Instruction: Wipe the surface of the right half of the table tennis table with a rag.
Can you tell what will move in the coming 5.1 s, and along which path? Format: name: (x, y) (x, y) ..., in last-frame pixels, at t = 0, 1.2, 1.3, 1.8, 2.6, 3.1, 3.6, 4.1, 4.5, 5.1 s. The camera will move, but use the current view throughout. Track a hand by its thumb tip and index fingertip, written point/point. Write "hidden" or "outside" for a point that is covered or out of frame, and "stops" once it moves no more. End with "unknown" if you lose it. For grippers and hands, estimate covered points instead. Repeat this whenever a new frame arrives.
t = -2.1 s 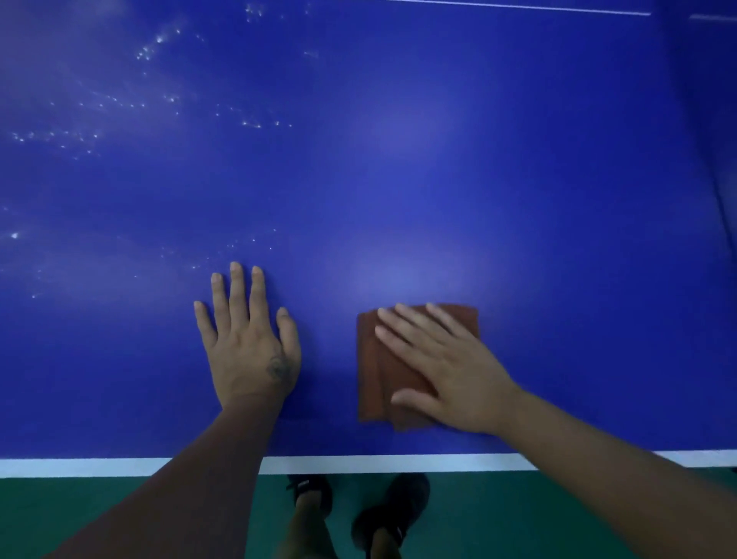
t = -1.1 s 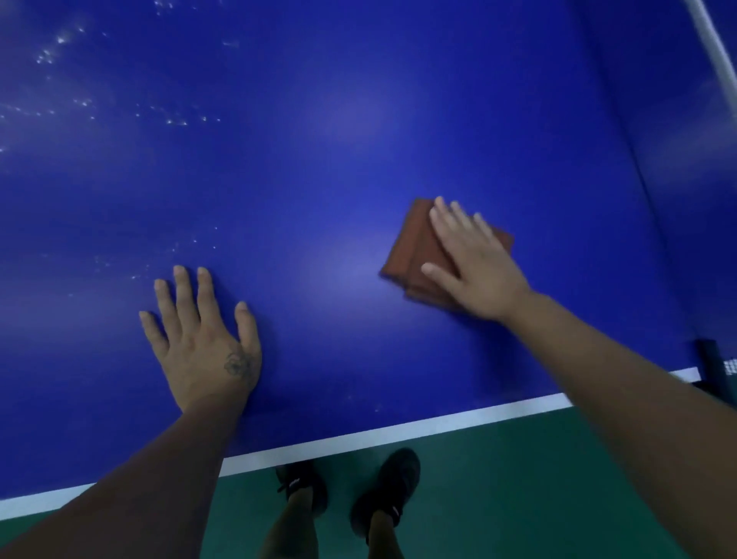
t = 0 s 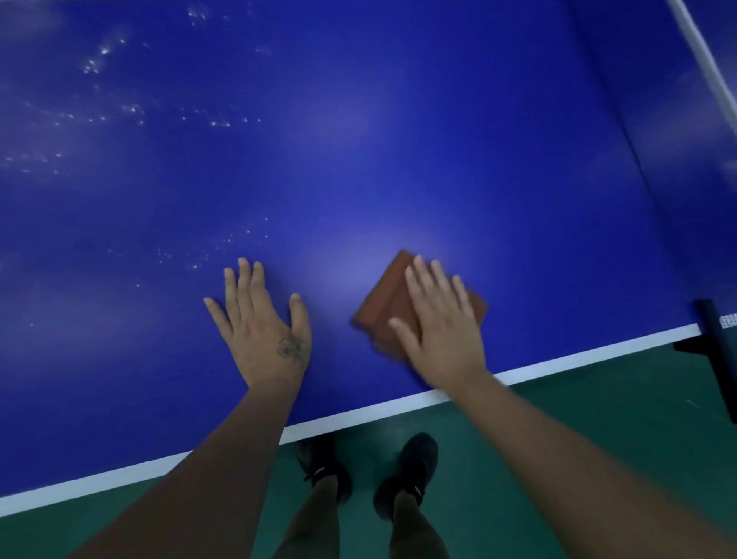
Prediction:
folded brown rag: (418, 312) (414, 330) (421, 306) (371, 325) (259, 223) (251, 178) (194, 211) (233, 366) (244, 285) (308, 351)
left hand: (286, 294)/(247, 267) (259, 317)/(220, 284) (261, 316)/(220, 283) (249, 312)/(213, 285) (157, 252)/(113, 225) (113, 282)/(71, 256) (104, 305)/(64, 276) (98, 309)/(70, 280) (139, 324)/(115, 290) (189, 291)/(172, 262)
right hand: (397, 314)/(415, 270) (404, 321)/(414, 284) (405, 298)/(425, 265) (354, 325)/(364, 281) (233, 233)/(250, 184) (215, 181)/(247, 139) (166, 220)/(175, 172) (217, 395)/(189, 335) (223, 300)/(215, 250) (292, 373)/(270, 320)

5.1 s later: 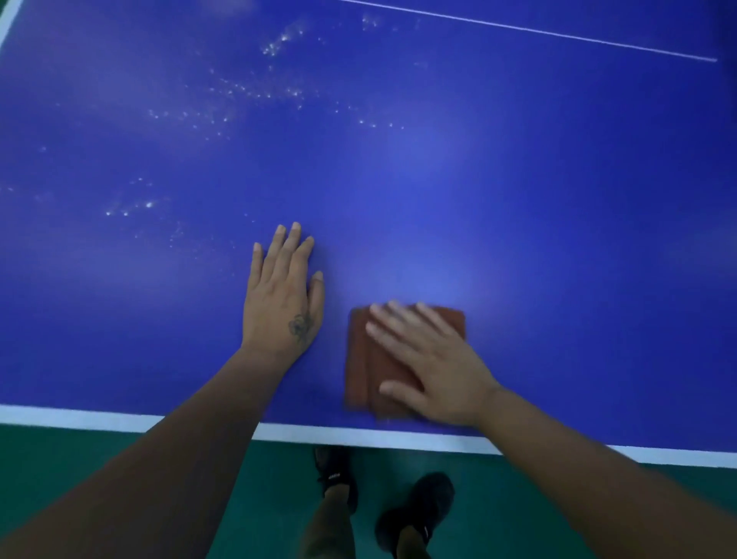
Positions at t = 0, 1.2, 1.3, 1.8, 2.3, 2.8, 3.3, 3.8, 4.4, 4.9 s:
folded brown rag: (405, 361) (466, 135) (421, 120) (528, 99) (440, 63) (419, 34) (474, 47) (365, 43) (384, 37) (383, 27)
left hand: (312, 272)/(302, 241) (364, 170)/(323, 136) (364, 169)/(323, 136) (363, 163)/(322, 133) (364, 164)/(323, 135) (359, 168)/(320, 137) (361, 171)/(321, 139) (351, 161)/(311, 129) (321, 125)/(274, 99) (316, 126)/(273, 100)
right hand: (383, 378)/(376, 320) (443, 118)/(486, 104) (397, 107)/(436, 86) (507, 82)/(545, 73) (423, 63)/(438, 34) (395, 29)/(409, 2) (454, 47)/(472, 22) (344, 48)/(350, 13) (361, 38)/(380, 6) (372, 19)/outside

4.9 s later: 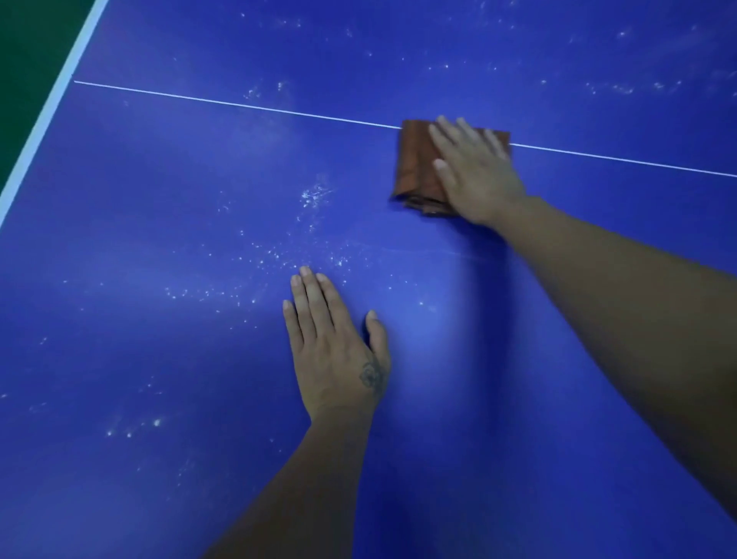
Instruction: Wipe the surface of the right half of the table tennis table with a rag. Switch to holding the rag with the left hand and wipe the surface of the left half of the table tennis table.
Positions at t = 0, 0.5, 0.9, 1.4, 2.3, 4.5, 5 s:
folded brown rag: (451, 168) (416, 280) (521, 278) (352, 278) (414, 228) hidden hidden
left hand: (364, 314)/(312, 279) (362, 317)/(310, 280) (290, 342)/(237, 296) (282, 335)/(240, 292) (448, 246)/(441, 197) unknown
right hand: (439, 162)/(437, 126) (399, 273)/(430, 235) (502, 267)/(546, 242) (334, 267)/(362, 228) (483, 290)/(504, 250) (470, 365)/(490, 316) (468, 366)/(490, 318)

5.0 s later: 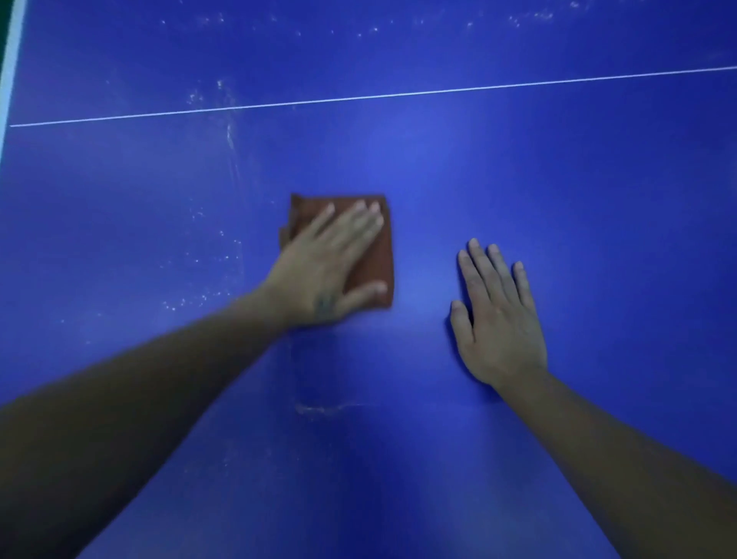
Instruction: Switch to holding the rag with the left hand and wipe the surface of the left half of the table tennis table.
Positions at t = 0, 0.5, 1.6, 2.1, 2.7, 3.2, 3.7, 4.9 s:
folded brown rag: hidden (340, 325) (357, 289) (342, 425) (357, 343) (375, 443) (288, 432) (366, 512)
right hand: (462, 300)/(471, 253) (463, 301)/(472, 254) (511, 377)/(519, 329) (510, 378)/(519, 328) (511, 381)/(518, 330) (498, 447)/(502, 392) (480, 461)/(481, 406) outside/(532, 511)

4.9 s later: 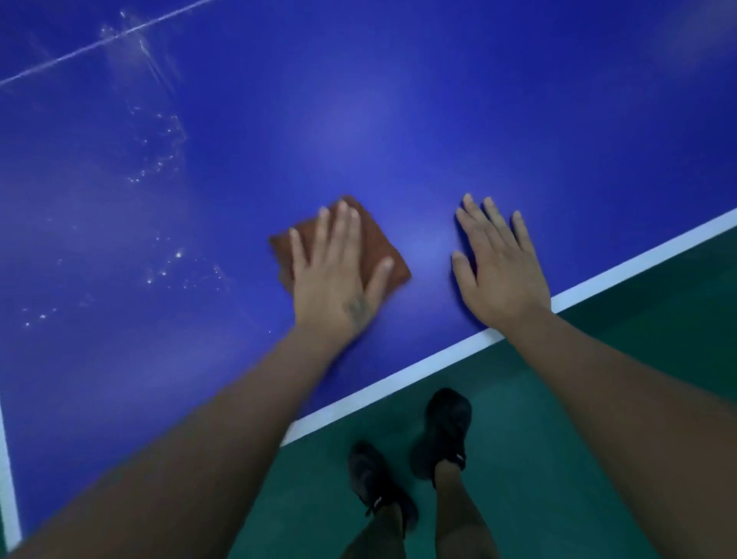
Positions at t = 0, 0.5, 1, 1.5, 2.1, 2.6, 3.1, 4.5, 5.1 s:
folded brown rag: (339, 260) (408, 309) (284, 200) (358, 380) (366, 313) (319, 298) (268, 178) (141, 58) (168, 48)
left hand: (383, 260)/(349, 215) (460, 326)/(427, 263) (323, 204)/(302, 160) (409, 395)/(386, 334) (406, 321)/(391, 268) (355, 297)/(341, 250) (299, 165)/(280, 133) (164, 45)/(129, 14) (189, 30)/(176, 5)
right hand: (463, 249)/(466, 209) (466, 248)/(466, 209) (465, 248)/(465, 210) (465, 250)/(467, 210) (465, 250)/(465, 210) (395, 245)/(396, 209) (314, 128)/(314, 104) (261, 51)/(262, 30) (212, 62)/(217, 38)

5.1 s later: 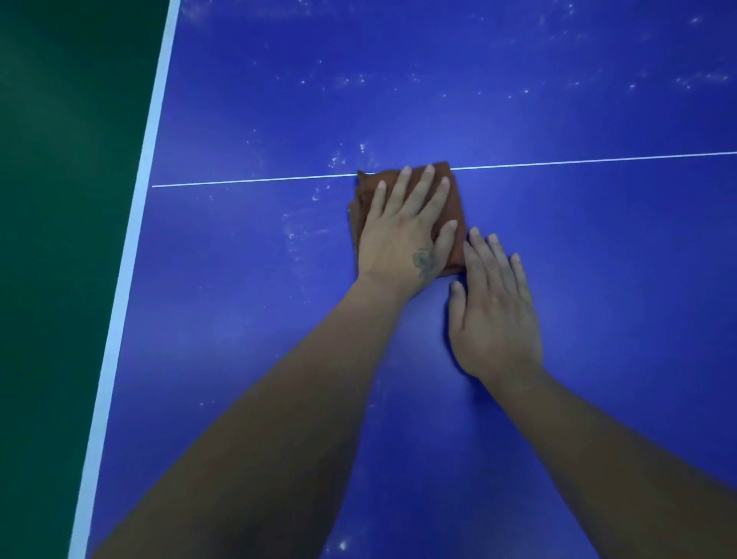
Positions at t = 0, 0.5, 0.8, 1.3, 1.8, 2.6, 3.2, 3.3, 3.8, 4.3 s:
folded brown rag: (407, 221) (299, 233) (371, 219) (359, 327) (356, 283) (371, 323) (372, 352) (371, 338) outside (377, 485)
left hand: (446, 220)/(439, 177) (338, 221)/(311, 181) (415, 219)/(401, 173) (403, 330)/(388, 277) (404, 292)/(388, 239) (422, 336)/(405, 280) (426, 364)/(409, 303) (423, 354)/(407, 293) outside/(400, 514) (435, 505)/(412, 430)
right hand: (464, 281)/(475, 243) (462, 282)/(472, 244) (462, 282)/(473, 243) (461, 282)/(471, 244) (461, 283)/(471, 244) (484, 432)/(492, 381) (485, 432)/(493, 381) (487, 434)/(492, 381) (483, 445)/(495, 392) outside/(528, 548)

